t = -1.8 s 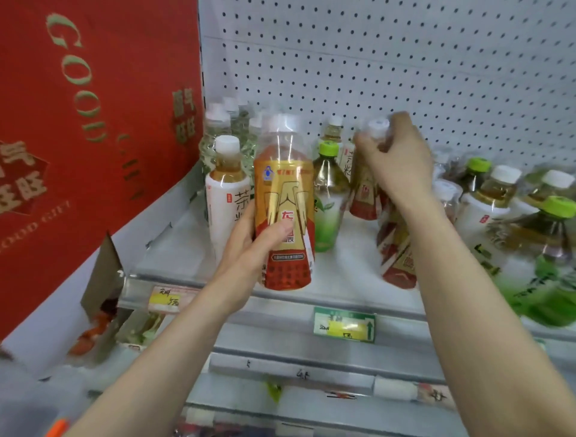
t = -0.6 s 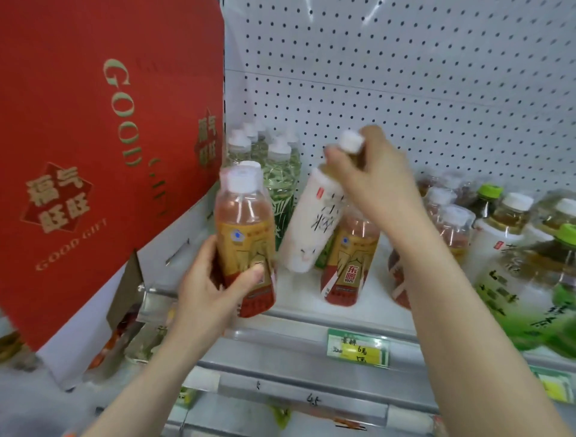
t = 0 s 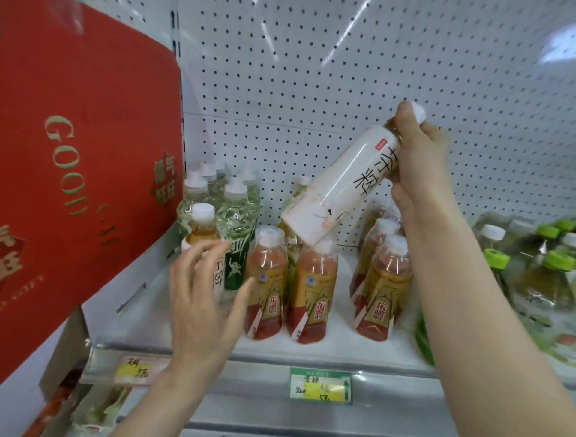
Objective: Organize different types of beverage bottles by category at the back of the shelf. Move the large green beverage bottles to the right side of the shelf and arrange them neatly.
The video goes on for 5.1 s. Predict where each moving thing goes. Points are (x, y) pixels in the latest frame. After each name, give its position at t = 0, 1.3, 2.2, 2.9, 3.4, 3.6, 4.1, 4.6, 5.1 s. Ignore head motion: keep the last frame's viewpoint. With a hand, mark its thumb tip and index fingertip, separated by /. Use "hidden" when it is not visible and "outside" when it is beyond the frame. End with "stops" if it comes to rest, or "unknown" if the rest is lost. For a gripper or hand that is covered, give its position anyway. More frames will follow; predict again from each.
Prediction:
gold and red Dongpeng drink bottle: (266, 284) (266, 284) (266, 284) (266, 282) (275, 287) (303, 292) (308, 288) stops
gold and red Dongpeng drink bottle: (312, 293) (312, 293) (312, 293) (311, 288) (329, 288) (340, 290) (345, 289) stops
slim white-label tea bottle: (347, 180) (306, 217) stops
slim white-label tea bottle: (203, 252) (277, 125) (331, 219) stops
slim white-label tea bottle: (434, 266) (434, 266) (434, 266) (434, 266) (434, 266) (434, 266) (438, 271) (444, 242) (344, 151)
slim white-label tea bottle: (478, 255) (478, 255) (478, 255) (478, 255) (478, 255) (478, 255) (490, 268) (489, 263) (488, 145)
left hand: (250, 274)/(220, 234) (313, 94)/(296, 62) (311, 221)/(311, 204) (292, 250)/(279, 214) (302, 265)/(286, 237) (331, 272)/(310, 239) (471, 235)/(454, 209) (469, 210)/(444, 206) (353, 102)/(344, 89)
right hand: (399, 106)/(390, 126) (305, 52)/(293, 66) (326, 199)/(340, 192) (310, 253)/(312, 239) (322, 259)/(343, 240) (333, 263)/(352, 245) (492, 238)/(494, 215) (485, 239)/(486, 235) (506, 86)/(509, 86)

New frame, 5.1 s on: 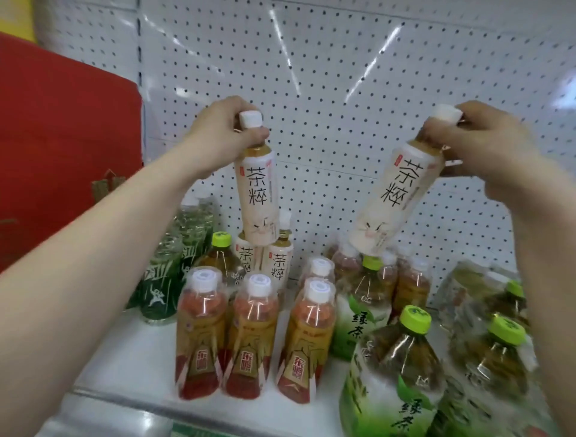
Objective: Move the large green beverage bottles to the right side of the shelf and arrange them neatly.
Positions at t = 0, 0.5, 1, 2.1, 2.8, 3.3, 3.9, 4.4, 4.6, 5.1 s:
slim white-label tea bottle: (257, 182) (252, 230) (249, 267) (247, 262) (237, 257) stops
slim white-label tea bottle: (400, 185) (301, 214) (278, 256) (271, 267) (267, 265) stops
large green tea bottle: (220, 275) (220, 275) (220, 275) (202, 280) (191, 287) (199, 275) stops
large green tea bottle: (362, 308) (362, 308) (362, 308) (362, 308) (362, 308) (362, 308) (369, 304) (499, 228) (493, 245) (353, 331)
left hand: (267, 132)/(260, 119) (266, 192)/(264, 182) (258, 241)/(264, 225) (220, 249)/(218, 248) (209, 254)/(215, 244) (222, 239)/(224, 207) (337, 277)/(336, 265) (495, 257)/(423, 199) (490, 266)/(410, 211) (364, 354)/(316, 299)
right hand: (423, 123)/(430, 123) (318, 167)/(327, 171) (283, 226)/(292, 224) (245, 241)/(250, 223) (266, 247)/(274, 229) (371, 244)/(372, 229) (368, 262)/(385, 264) (505, 133)/(489, 151) (514, 144)/(474, 163) (374, 403)/(403, 316)

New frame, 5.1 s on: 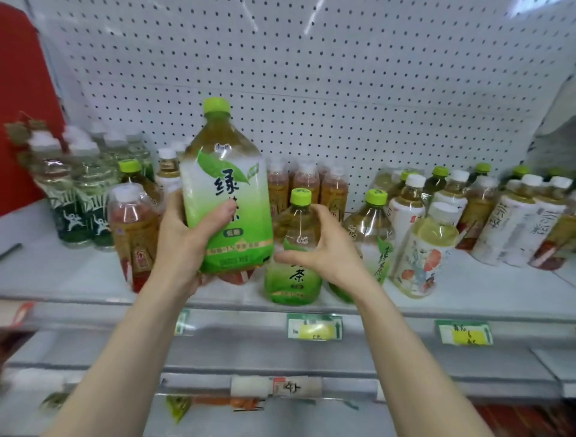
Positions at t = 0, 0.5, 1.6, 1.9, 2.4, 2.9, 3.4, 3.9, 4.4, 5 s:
large green tea bottle: (227, 194) (257, 235) outside outside outside outside outside outside outside hidden
large green tea bottle: (295, 250) (356, 242) outside outside outside outside outside outside hidden hidden
left hand: (236, 208)/(210, 183) (258, 251)/(242, 217) outside outside outside outside outside outside outside/(575, 247) (376, 290)/(365, 260)
right hand: (270, 257)/(304, 202) (331, 238)/(379, 187) outside outside outside outside outside outside outside (409, 215)/(402, 183)

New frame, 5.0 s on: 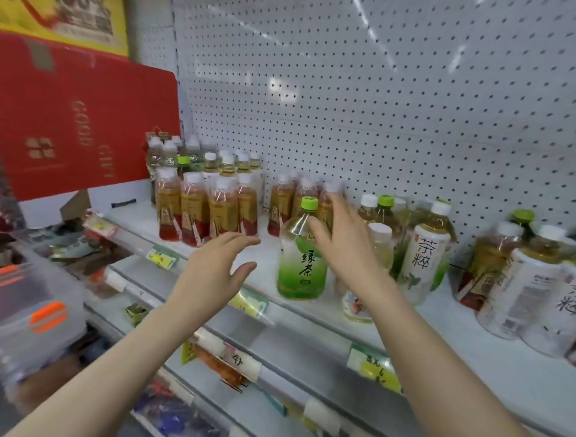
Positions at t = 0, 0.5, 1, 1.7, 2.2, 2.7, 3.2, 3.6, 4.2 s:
gold and red Dongpeng drink bottle: (168, 205) (168, 205) (168, 205) (168, 205) (168, 205) (168, 205) (171, 203) (231, 207) (266, 210)
gold and red Dongpeng drink bottle: (195, 209) (195, 209) (195, 209) (195, 209) (195, 209) (195, 209) (198, 210) (244, 230) (256, 226)
gold and red Dongpeng drink bottle: (224, 212) (224, 212) (217, 213) (278, 211) (275, 207) (194, 175) (194, 175) hidden hidden
gold and red Dongpeng drink bottle: (247, 205) (247, 205) (253, 208) (308, 220) (308, 219) (290, 211) stops
left hand: (255, 264)/(259, 241) (215, 196)/(215, 173) (228, 184)/(234, 172) (298, 191)/(300, 177) (304, 193)/(304, 183) (179, 173)/(185, 160) (181, 177)/(189, 167) (240, 178)/(247, 168) (273, 181)/(281, 172)
right hand: (309, 216)/(326, 192) (252, 171)/(252, 157) (254, 189)/(252, 182) (310, 203)/(313, 191) (320, 201)/(320, 189) (188, 172)/(199, 160) (186, 182)/(201, 171) (235, 194)/(251, 185) (248, 192)/(262, 181)

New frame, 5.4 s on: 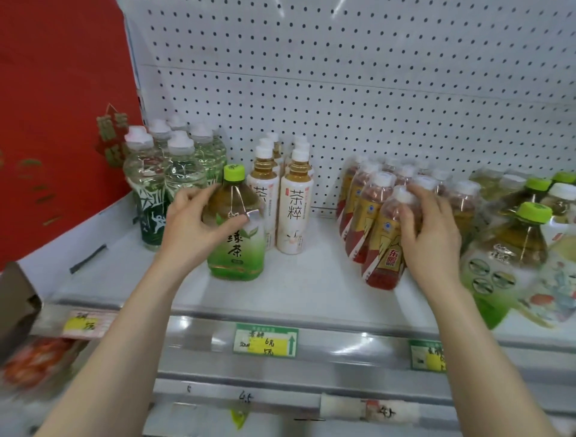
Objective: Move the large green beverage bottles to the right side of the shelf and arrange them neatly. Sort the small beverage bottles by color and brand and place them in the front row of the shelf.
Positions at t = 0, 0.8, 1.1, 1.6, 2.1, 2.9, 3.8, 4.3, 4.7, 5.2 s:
large green tea bottle: (236, 225) (314, 252) (362, 260) outside outside outside outside stops
large green tea bottle: (504, 266) (495, 270) (508, 271) outside outside outside stops
left hand: (246, 217)/(219, 182) (332, 268)/(304, 222) (385, 284)/(354, 226) outside outside outside outside outside outside outside
right hand: (407, 207)/(412, 186) (476, 261)/(552, 248) (488, 262)/(537, 248) outside outside outside outside outside outside outside

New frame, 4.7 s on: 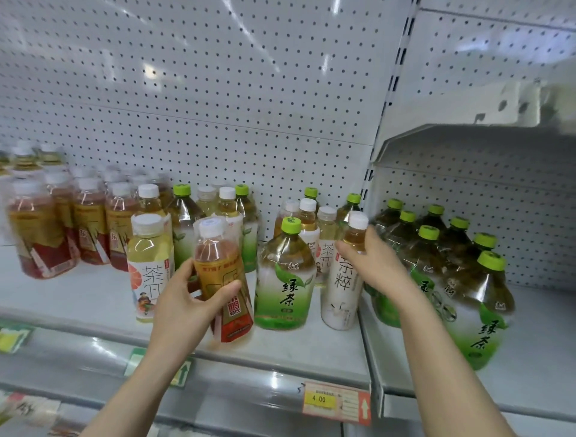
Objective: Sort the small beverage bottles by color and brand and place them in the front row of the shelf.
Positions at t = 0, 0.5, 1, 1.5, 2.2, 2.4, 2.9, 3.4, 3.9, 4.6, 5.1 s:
gold and red Dongpeng drink bottle: (223, 281) (234, 287) (155, 326) outside outside outside outside outside outside (87, 239) (82, 238)
slim white-label tea bottle: (346, 272) (359, 279) (286, 317) (8, 362) outside outside outside outside stops
left hand: (238, 285)/(217, 259) (250, 298)/(235, 274) (146, 328)/(154, 310) outside outside outside outside outside outside (33, 202)/(40, 173) (29, 204)/(36, 173)
right hand: (335, 241)/(343, 231) (334, 282)/(365, 263) (264, 323)/(279, 291) outside/(0, 336) outside outside outside outside outside (34, 209)/(64, 194) (31, 206)/(73, 192)

